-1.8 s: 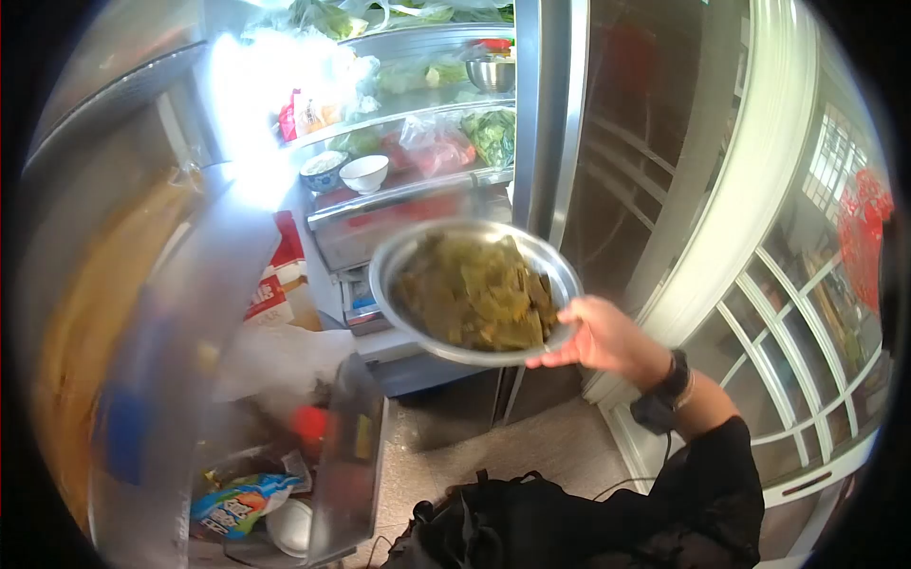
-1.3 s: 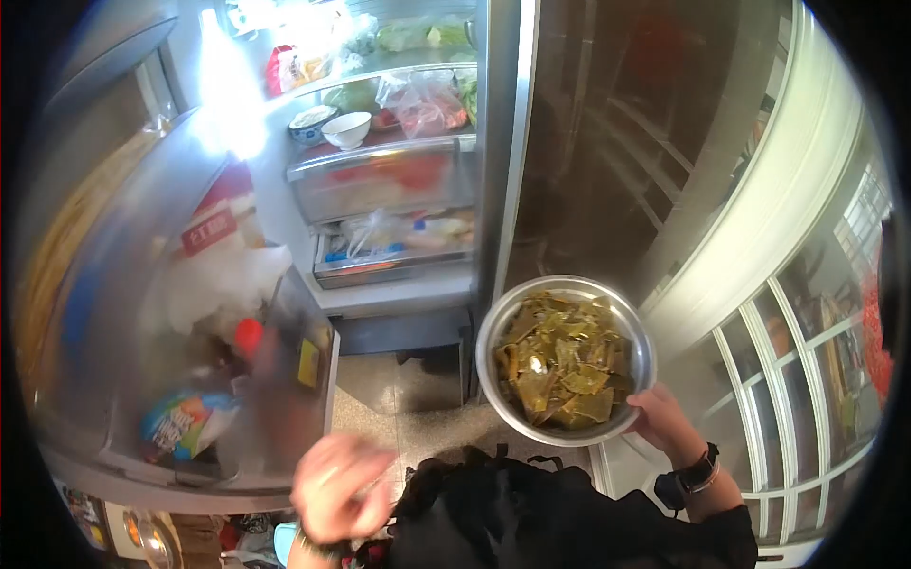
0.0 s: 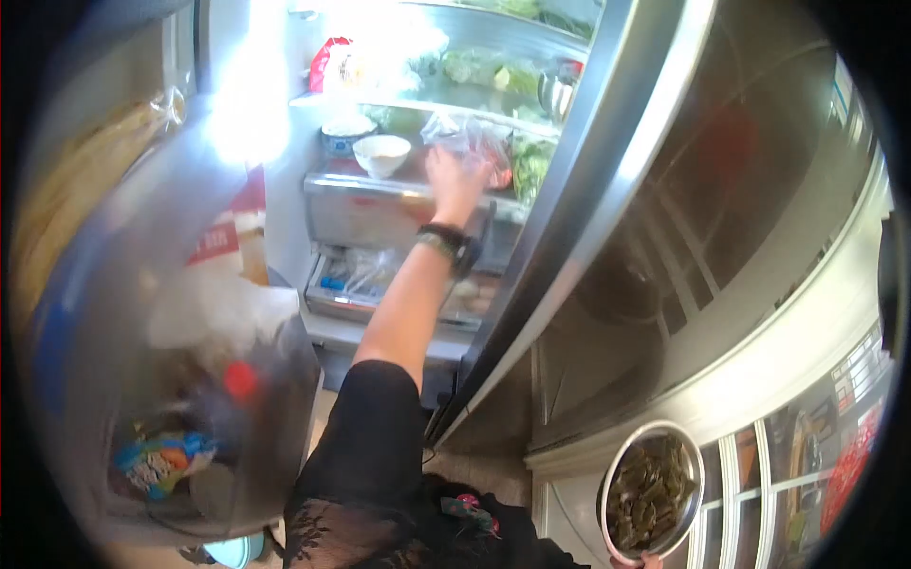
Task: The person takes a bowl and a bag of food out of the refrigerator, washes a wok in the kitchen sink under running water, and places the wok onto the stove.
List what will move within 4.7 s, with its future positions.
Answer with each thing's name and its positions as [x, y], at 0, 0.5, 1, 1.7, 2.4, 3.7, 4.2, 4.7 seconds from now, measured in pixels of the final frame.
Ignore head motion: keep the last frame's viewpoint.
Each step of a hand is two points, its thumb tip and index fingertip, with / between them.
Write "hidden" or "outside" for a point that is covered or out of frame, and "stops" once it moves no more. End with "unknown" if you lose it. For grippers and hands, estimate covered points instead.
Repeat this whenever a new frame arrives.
steel bowl of kelp: [652, 492] [649, 489] [647, 487] [630, 522] outside outside outside outside
plastic bag of meat: [471, 147] [472, 150] [472, 153] [478, 551] hidden outside outside outside
refrigerator door: [157, 313] [157, 313] [157, 313] [157, 313] [157, 313] [157, 313] [366, 366] [387, 292]

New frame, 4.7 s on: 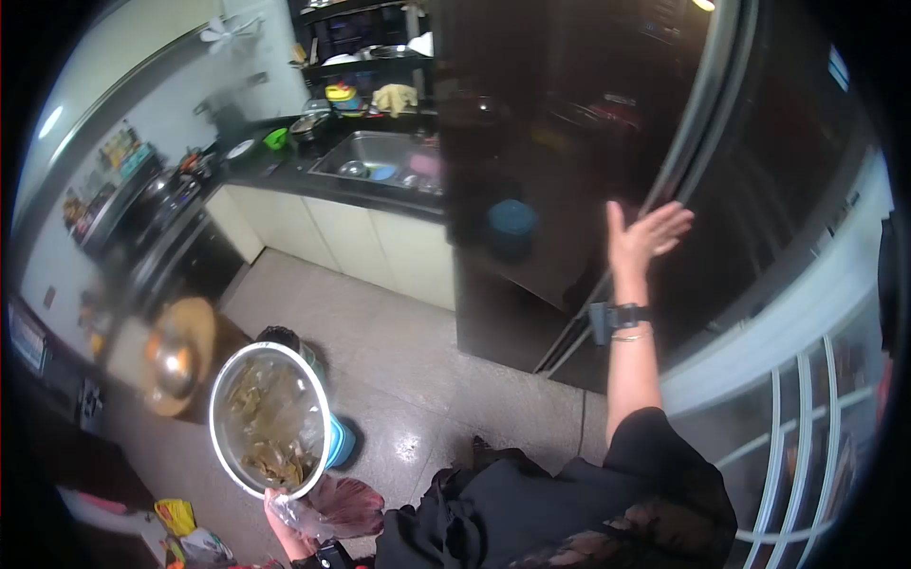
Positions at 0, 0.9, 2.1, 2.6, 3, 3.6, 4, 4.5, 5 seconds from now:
steel bowl of kelp: [270, 421] [281, 291] [281, 181] [277, 176] [281, 169] [293, 157] stops
plastic bag of meat: [336, 508] [322, 367] [242, 212] [212, 201] [212, 190] [222, 166] [239, 149] [255, 153] [253, 151]
refrigerator door: [562, 185] [300, 89] stops
left hand: [259, 488]/[278, 493] [270, 337]/[272, 339] [226, 190]/[220, 193] [201, 183]/[198, 185] [202, 173]/[199, 175] [213, 152]/[211, 152] [232, 137]/[232, 136] [248, 137]/[246, 139] [256, 155]/[257, 150]
right hand: [611, 206]/[679, 206] [453, 204]/[448, 198] [298, 171]/[297, 173] [284, 176]/[284, 176] [287, 170]/[286, 170] [296, 160]/[297, 160] [267, 166]/[269, 172] [256, 175]/[266, 175] [260, 175]/[270, 171]

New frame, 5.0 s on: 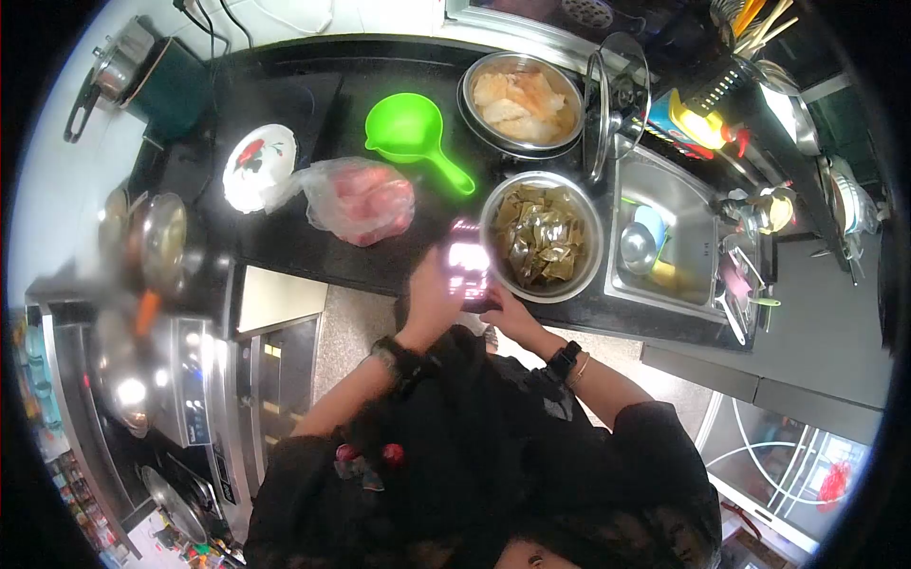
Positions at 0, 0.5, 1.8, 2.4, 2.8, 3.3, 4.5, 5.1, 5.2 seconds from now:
smartphone: [468, 265] [463, 251] [415, 271] [407, 250] [406, 237] [409, 235] [424, 225] [438, 239] [439, 242]
left hand: [466, 284]/[433, 242] [482, 274]/[443, 229] [405, 314]/[390, 237] [415, 286]/[375, 213] [441, 283]/[383, 216] [459, 270]/[403, 217] [472, 253]/[423, 221] [476, 269]/[468, 245] [520, 291]/[515, 269]
right hand: [482, 319]/[482, 279] [485, 317]/[477, 275] [453, 289]/[427, 272] [491, 325]/[461, 295] [470, 343]/[473, 304] [579, 308]/[595, 282] [652, 291]/[652, 281] [712, 247]/[720, 239] [720, 232]/[731, 223]

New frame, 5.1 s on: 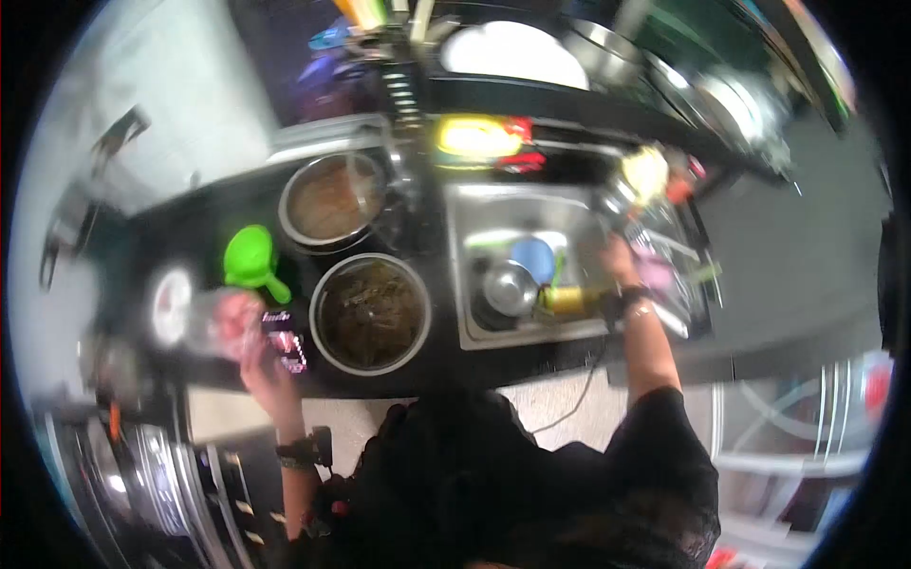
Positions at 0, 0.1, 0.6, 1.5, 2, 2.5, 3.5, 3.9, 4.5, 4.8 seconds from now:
domed steel wok lid: [108, 477] [108, 477] [108, 477] [108, 477] [108, 477] [108, 477] [105, 485] [96, 479] [74, 410] [90, 375]
left hand: [278, 361]/[261, 344] [299, 372]/[284, 356] [351, 404]/[333, 394] [386, 431]/[375, 421] [345, 474]/[331, 466] outside unknown
right hand: [596, 250]/[606, 237] [612, 229]/[619, 212] [598, 226]/[603, 226] [604, 202]/[601, 205] [572, 260]/[572, 254] [371, 456]/[361, 437] [83, 466]/[72, 464] [70, 444]/[66, 447] [59, 396]/[51, 370] [77, 359]/[67, 325]

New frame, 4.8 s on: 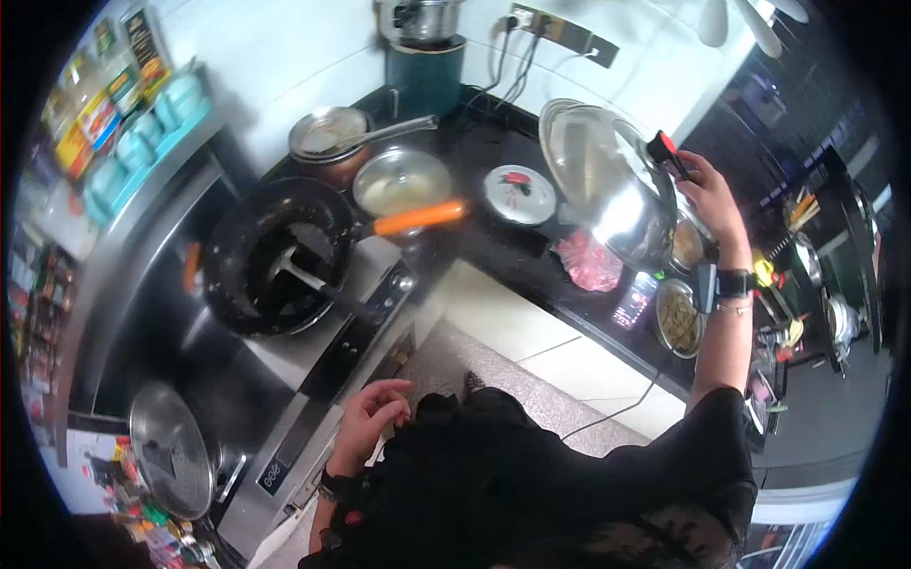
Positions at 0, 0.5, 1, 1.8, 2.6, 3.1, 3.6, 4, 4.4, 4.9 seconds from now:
domed steel wok lid: [605, 182] [569, 151] [543, 168] [555, 175] stops
all-steel spatula: [356, 137] [356, 137] [356, 137] [356, 137] [356, 137] [356, 127] [377, 109] [452, 106] [472, 180] [461, 201]
left hand: [401, 404]/[408, 386] [463, 348]/[464, 335] [435, 348]/[435, 337] [413, 293]/[423, 283] [393, 240]/[400, 249] [387, 292]/[382, 294] [385, 297]/[380, 296] [382, 303]/[378, 302] [379, 311]/[375, 310] [375, 318]/[370, 314]
right hand: [679, 182]/[676, 152] [604, 130]/[602, 116] [562, 146]/[563, 136] [570, 169]/[574, 162] [401, 118]/[406, 113] [395, 128]/[396, 124] [420, 122]/[421, 117] [495, 147]/[501, 143] [491, 219]/[498, 214] [482, 240]/[487, 232]

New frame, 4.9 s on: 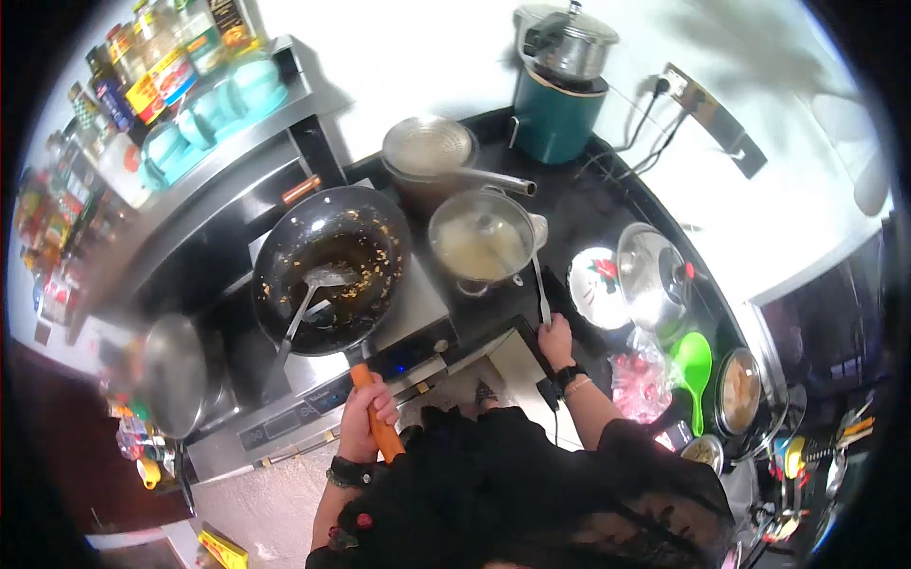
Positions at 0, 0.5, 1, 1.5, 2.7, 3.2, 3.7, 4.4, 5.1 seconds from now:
black wok with orange handle: [332, 270] [332, 272] [332, 252] [380, 217] [442, 104] [428, 98] [429, 106] [441, 103] [440, 104]
all-steel spatula: [539, 273] [543, 301] stops
steel strainer ladle: [428, 147] [428, 147] [432, 149] [437, 148] hidden hidden [319, 120] stops
slotted spatula with black handle: [299, 316] [287, 325] [282, 300] [330, 247] [377, 132] [400, 126] [426, 109] [424, 104] [412, 105]
left hand: [378, 387]/[376, 379] [380, 392]/[379, 386] [387, 407]/[385, 403] [444, 376]/[437, 370] [423, 212]/[420, 213] [409, 207]/[410, 208] [415, 201]/[413, 204] [430, 188]/[432, 189] [425, 189]/[427, 190]
right hand: [543, 322]/[552, 316] [530, 175]/[508, 195] [515, 163]/[508, 175] [493, 173]/[488, 175] [359, 145]/[361, 116] [374, 160]/[363, 136] [435, 113]/[425, 107] [435, 108]/[429, 104] [425, 114]/[419, 106]

